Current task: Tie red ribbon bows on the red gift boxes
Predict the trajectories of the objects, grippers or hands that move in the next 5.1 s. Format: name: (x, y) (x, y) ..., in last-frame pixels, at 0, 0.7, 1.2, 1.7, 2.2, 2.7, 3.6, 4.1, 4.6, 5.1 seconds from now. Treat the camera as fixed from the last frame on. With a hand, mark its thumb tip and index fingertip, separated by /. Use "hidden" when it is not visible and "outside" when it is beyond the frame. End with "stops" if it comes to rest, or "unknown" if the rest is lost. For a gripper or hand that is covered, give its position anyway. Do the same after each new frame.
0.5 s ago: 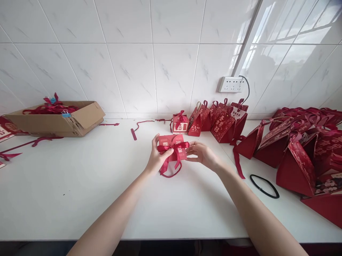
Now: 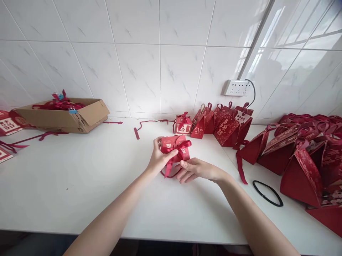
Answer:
left hand: (177, 149)/(165, 139) (171, 147)/(158, 138) (171, 148)/(158, 139) (173, 148)/(158, 138) (172, 148)/(159, 138) (173, 148)/(159, 138) (177, 151)/(168, 141) (167, 141)/(163, 145) (162, 141)/(162, 148) (160, 141)/(161, 147)
right hand: (178, 160)/(172, 171) (173, 162)/(173, 171) (174, 166)/(175, 174) (167, 176)/(167, 180) (161, 173)/(167, 181) (171, 162)/(177, 170) (186, 145)/(190, 153) stops

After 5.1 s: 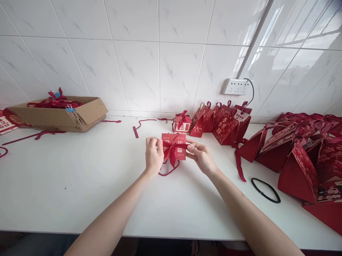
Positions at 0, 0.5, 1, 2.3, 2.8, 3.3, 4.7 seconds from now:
left hand: (160, 140)/(161, 146) (170, 142)/(163, 136) (178, 151)/(159, 131) unknown
right hand: (187, 145)/(190, 152) (188, 143)/(188, 149) (181, 150)/(185, 141) (165, 164)/(170, 175) (164, 167)/(169, 174) (167, 172)/(171, 179) (188, 149)/(187, 144)

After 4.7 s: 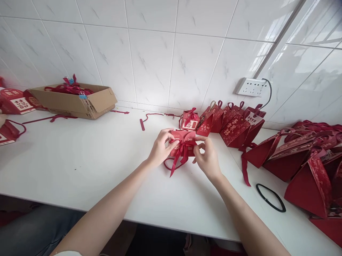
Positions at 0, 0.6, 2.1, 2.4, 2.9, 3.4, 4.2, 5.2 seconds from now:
left hand: (177, 141)/(174, 142) (175, 137)/(172, 139) (175, 136)/(170, 137) (174, 136)/(169, 139) (170, 135)/(168, 141) (171, 136)/(166, 140) (187, 155)/(168, 127) (183, 144)/(173, 132)
right hand: (195, 146)/(194, 141) (195, 145)/(194, 144) (199, 138)/(198, 144) (196, 139)/(196, 146) (196, 139)/(195, 146) (196, 139)/(196, 145) (196, 138)/(194, 144) (189, 145)/(196, 139)

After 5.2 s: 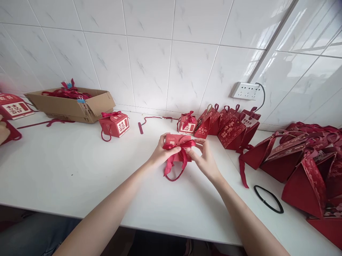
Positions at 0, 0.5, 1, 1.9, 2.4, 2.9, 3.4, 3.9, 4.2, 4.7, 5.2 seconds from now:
red gift box with ribbon bow: (178, 149) (176, 148) (176, 148) (181, 150) (180, 150) (178, 150) (185, 152) (185, 151) (185, 150) (184, 153) (182, 153)
right hand: (187, 147)/(194, 142) (181, 158)/(186, 162) (181, 160)/(188, 165) (183, 154)/(190, 134) unknown

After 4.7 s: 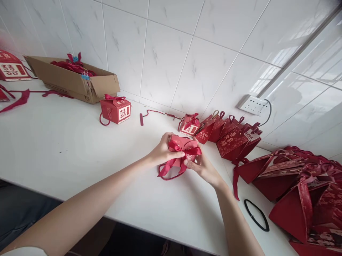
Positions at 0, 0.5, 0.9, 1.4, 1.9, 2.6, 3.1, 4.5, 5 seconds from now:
red gift box with ribbon bow: (183, 151) (181, 152) (180, 149) (178, 146) (177, 148) stops
right hand: (185, 158)/(193, 135) (181, 168)/(180, 165) (184, 164)/(187, 175) (181, 164)/(187, 169) (181, 163)/(185, 171) (181, 164)/(184, 174) (181, 161)/(183, 171) unknown

